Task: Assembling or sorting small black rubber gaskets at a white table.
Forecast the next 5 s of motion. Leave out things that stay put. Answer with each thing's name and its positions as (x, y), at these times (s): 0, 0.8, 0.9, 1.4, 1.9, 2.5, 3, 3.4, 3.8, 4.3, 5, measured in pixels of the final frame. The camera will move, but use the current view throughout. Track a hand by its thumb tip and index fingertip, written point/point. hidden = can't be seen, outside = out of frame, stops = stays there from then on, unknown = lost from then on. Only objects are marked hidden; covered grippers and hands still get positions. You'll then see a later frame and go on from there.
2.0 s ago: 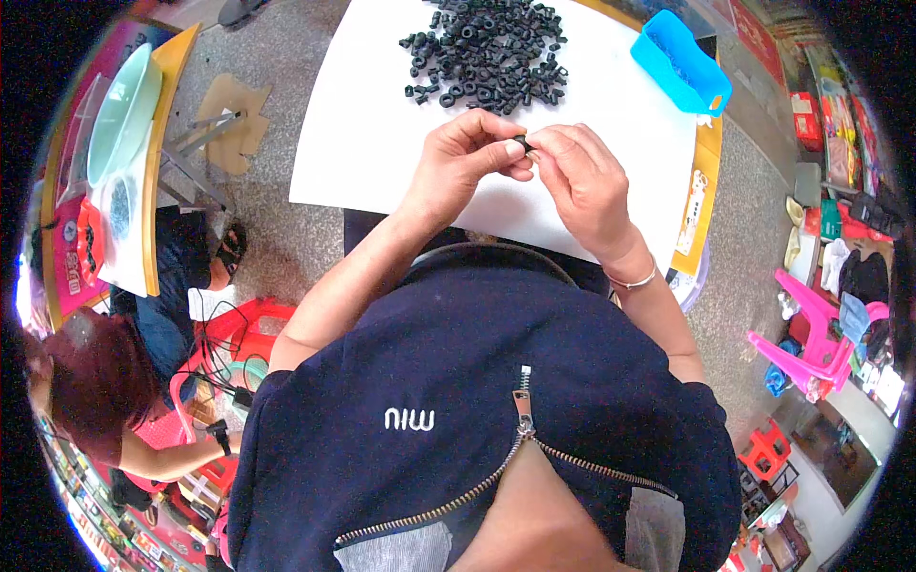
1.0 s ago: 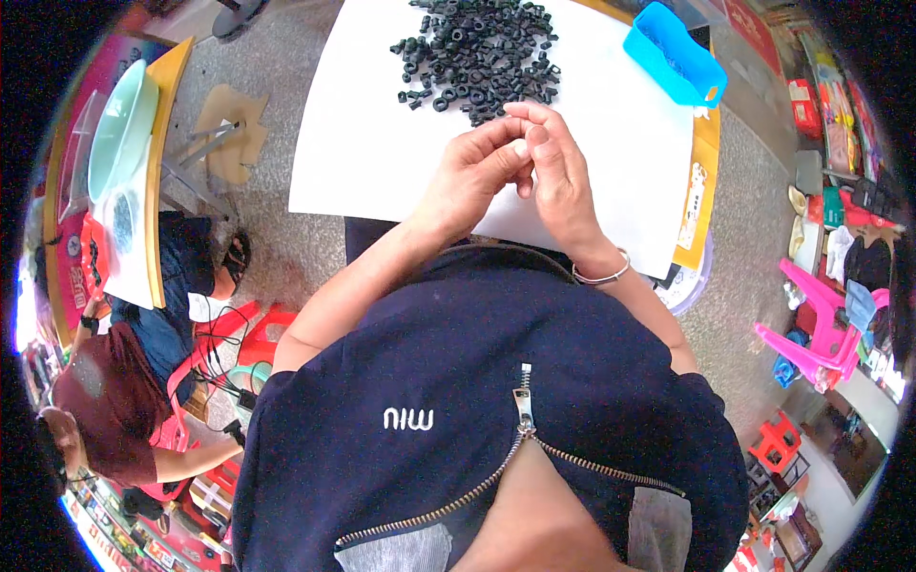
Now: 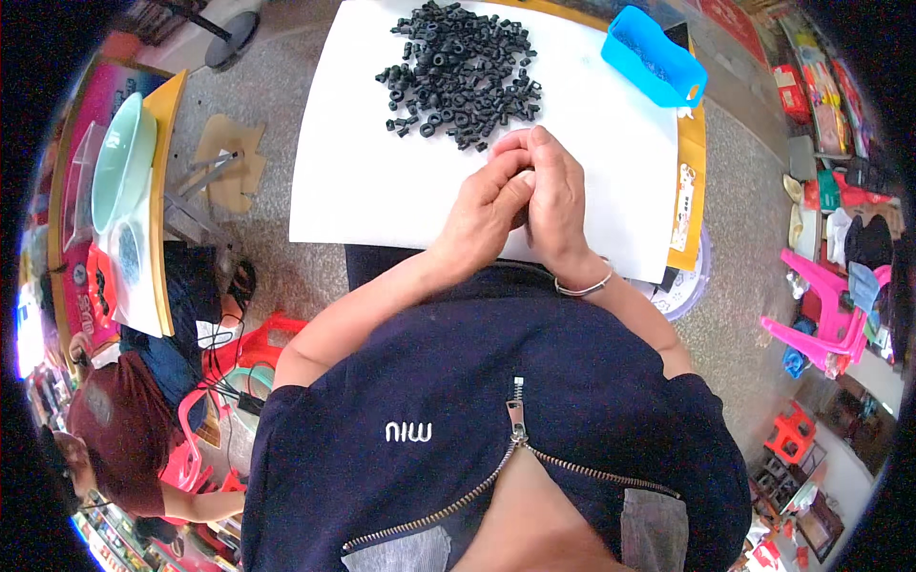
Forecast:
small black rubber gasket assembly: hidden (519, 125) (577, 39) hidden hidden hidden hidden hidden hidden hidden hidden
bunch of tiny metal springs: hidden hidden hidden hidden hidden hidden hidden hidden hidden (630, 57) (584, 77)
left hand: (531, 175)/(546, 169) (476, 129)/(503, 136) (450, 119)/(466, 119) (461, 128)/(470, 127) (462, 132)/(467, 130) (481, 176)/(488, 155) (449, 158)/(466, 137) (463, 159)/(477, 135) (458, 154)/(465, 131) (458, 148)/(455, 130) (461, 147)/(458, 128)
right hand: (544, 130)/(500, 147) (526, 132)/(521, 116) (571, 47)/(572, 35) (537, 23)/(532, 13) (448, 84)/(437, 73) (551, 141)/(543, 127) (565, 151)/(561, 141) (589, 101)/(586, 89) (650, 60)/(643, 42) (632, 66)/(619, 50) (584, 83)/(574, 70)

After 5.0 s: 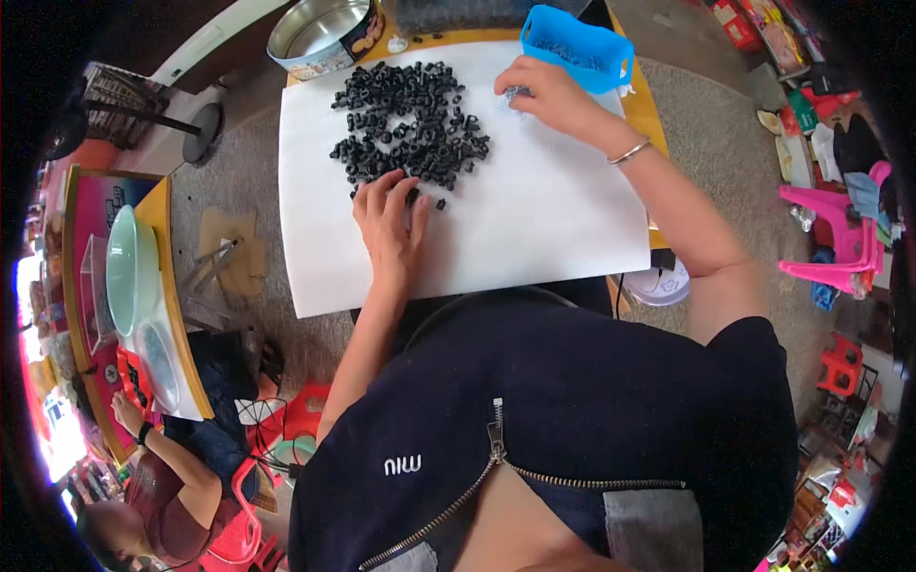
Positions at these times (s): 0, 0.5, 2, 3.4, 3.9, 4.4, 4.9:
black rubber gasket ring: hidden hidden hidden (449, 172) (460, 179) (462, 206) (460, 206)
left hand: (422, 198)/(414, 181) (493, 232)/(498, 212) (426, 212)/(423, 198) (434, 181)/(437, 163) (446, 182)/(458, 166) (450, 207)/(461, 192) (449, 206)/(460, 194)
right hand: (516, 99)/(503, 90) (666, 142)/(664, 135) (585, 152)/(580, 143) (457, 182)/(451, 165) (476, 186)/(468, 173) (600, 156)/(599, 149) (585, 150)/(582, 142)

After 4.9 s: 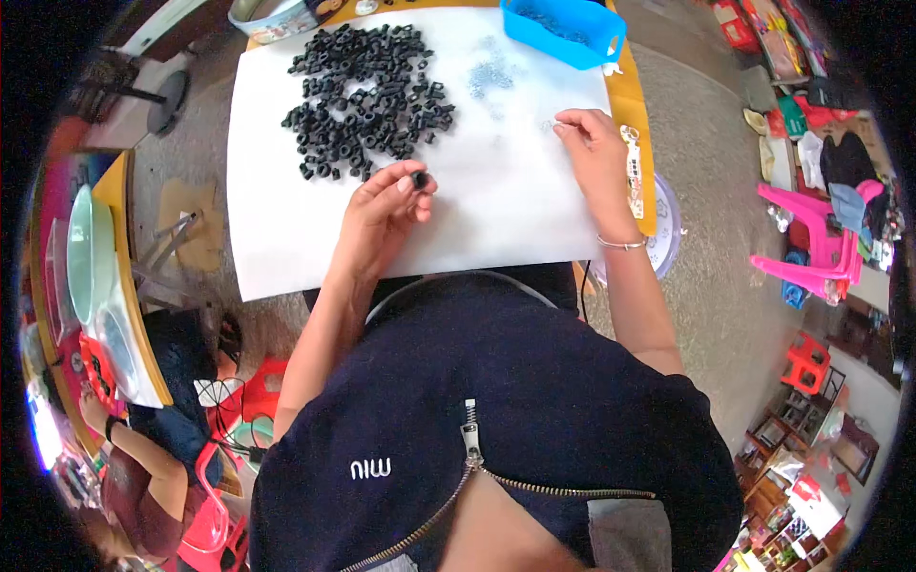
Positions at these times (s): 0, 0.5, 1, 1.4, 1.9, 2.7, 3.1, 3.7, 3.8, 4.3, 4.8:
black rubber gasket ring: (419, 180) (428, 171) (419, 174) (383, 175) (379, 183) (401, 167) (403, 170) (396, 183) (398, 183) (409, 182) hidden
small black insert plug: hidden hidden hidden hidden (434, 137) (409, 162) (402, 172) hidden hidden hidden hidden
left hand: (407, 179)/(420, 167) (414, 173)/(428, 158) (405, 176)/(421, 163) (367, 179)/(384, 162) (361, 186)/(379, 169) (385, 172)/(402, 156) (387, 175)/(402, 159) (389, 178)/(404, 169) (391, 181)/(404, 173) (406, 182)/(417, 173) (412, 186)/(425, 178)
right hand: (563, 128)/(560, 119) (445, 171)/(441, 161) (446, 197)/(437, 174) (521, 136)/(519, 127) (439, 144)/(437, 135) (422, 162)/(413, 156) (413, 170)/(403, 161) (414, 181)/(394, 176) (412, 183)/(393, 178) (429, 189)/(412, 175) (426, 194)/(410, 178)

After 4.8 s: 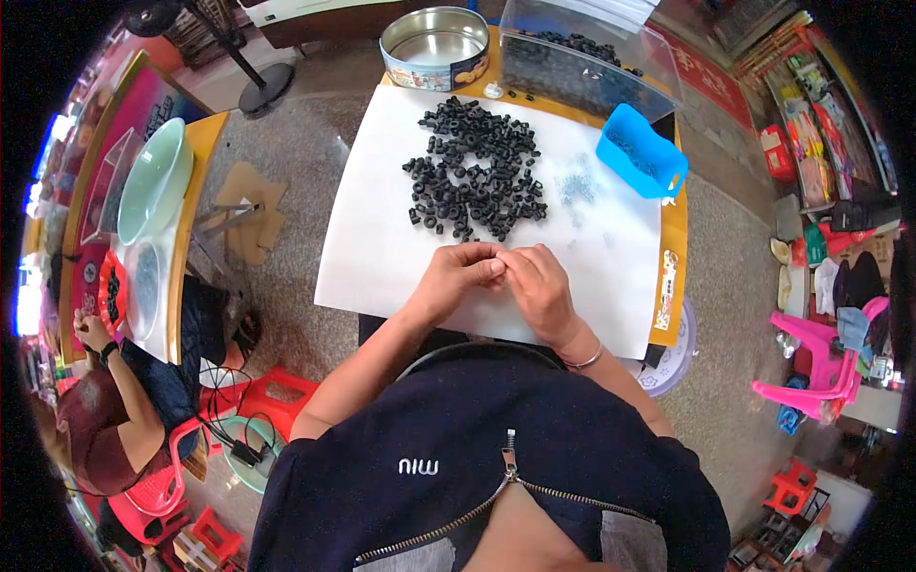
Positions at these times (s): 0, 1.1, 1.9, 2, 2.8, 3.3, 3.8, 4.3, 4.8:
small black insert plug: hidden (516, 250) (514, 249) hidden hidden hidden hidden (524, 242) (530, 233)
left hand: (498, 261)/(506, 257) (494, 246)/(507, 241) (499, 247)/(510, 241) (504, 245)/(515, 239) (524, 250)/(535, 254) (516, 236)/(533, 242) (507, 251)/(526, 251) (504, 249)/(520, 244) (499, 241)/(515, 234)
right hand: (510, 270)/(504, 254) (523, 256)/(520, 245) (515, 261)/(516, 245) (518, 258)/(518, 242) (532, 229)/(503, 230) (528, 242)/(517, 229) (524, 260)/(513, 244) (529, 251)/(525, 236) (536, 240)/(531, 226)

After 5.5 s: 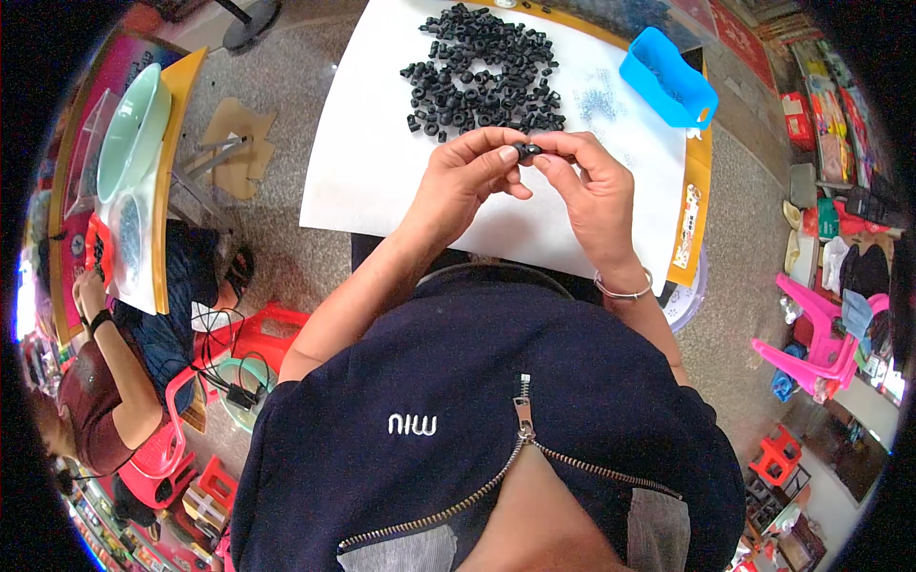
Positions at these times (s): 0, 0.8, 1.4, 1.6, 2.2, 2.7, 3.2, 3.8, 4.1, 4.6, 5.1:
left hand: (511, 150)/(527, 140) (509, 151)/(520, 143) (515, 161)/(522, 161) (512, 165)/(527, 168) (537, 178)/(551, 184) (559, 189)/(567, 180) (525, 143)/(548, 169) (452, 121)/(473, 130) (459, 128)/(479, 139) (468, 121)/(486, 124) (485, 128)/(503, 124)
right hand: (542, 158)/(538, 144) (537, 161)/(535, 148) (525, 169)/(519, 154) (525, 181)/(519, 159) (535, 155)/(519, 154) (577, 139)/(535, 153) (541, 153)/(531, 139) outside (512, 100)/(509, 85) (509, 128)/(506, 110) (567, 151)/(566, 135)

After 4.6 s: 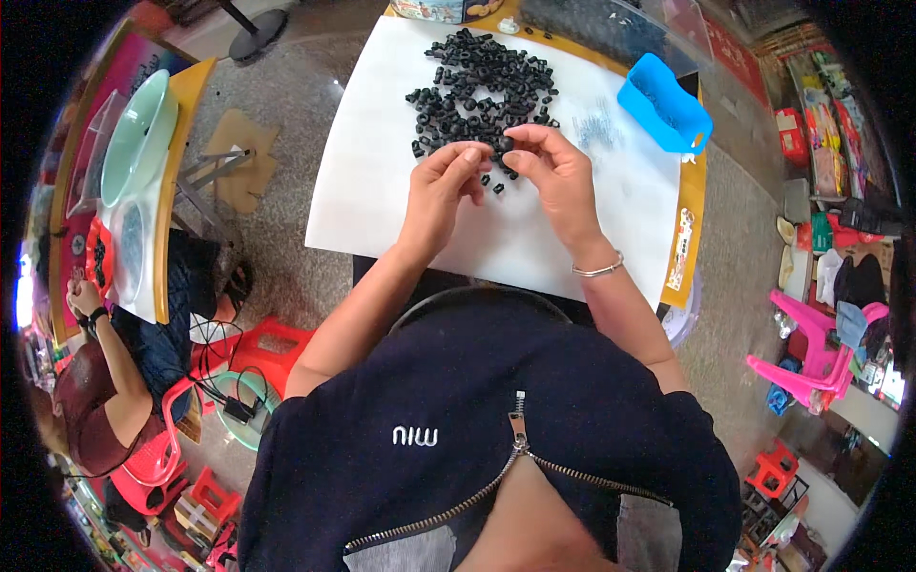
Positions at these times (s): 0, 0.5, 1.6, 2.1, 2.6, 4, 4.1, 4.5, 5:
black rubber gasket ring: (505, 144) (503, 161) (511, 194) (487, 192) (461, 179) (500, 187) stops
left hand: (472, 149)/(489, 152) (488, 157)/(505, 153) (498, 183)/(513, 184) (475, 182)/(494, 184) (445, 174)/(467, 169) (488, 186)/(504, 178) (488, 186)/(504, 178) (495, 189)/(505, 183) (497, 192)/(505, 184)
right hand: (511, 157)/(509, 139) (566, 181)/(566, 165) (532, 195)/(523, 190) (549, 187)/(548, 184) (504, 196)/(504, 185) (524, 191)/(520, 176) (523, 194)/(521, 178) (524, 195)/(516, 180) (516, 204)/(518, 196)

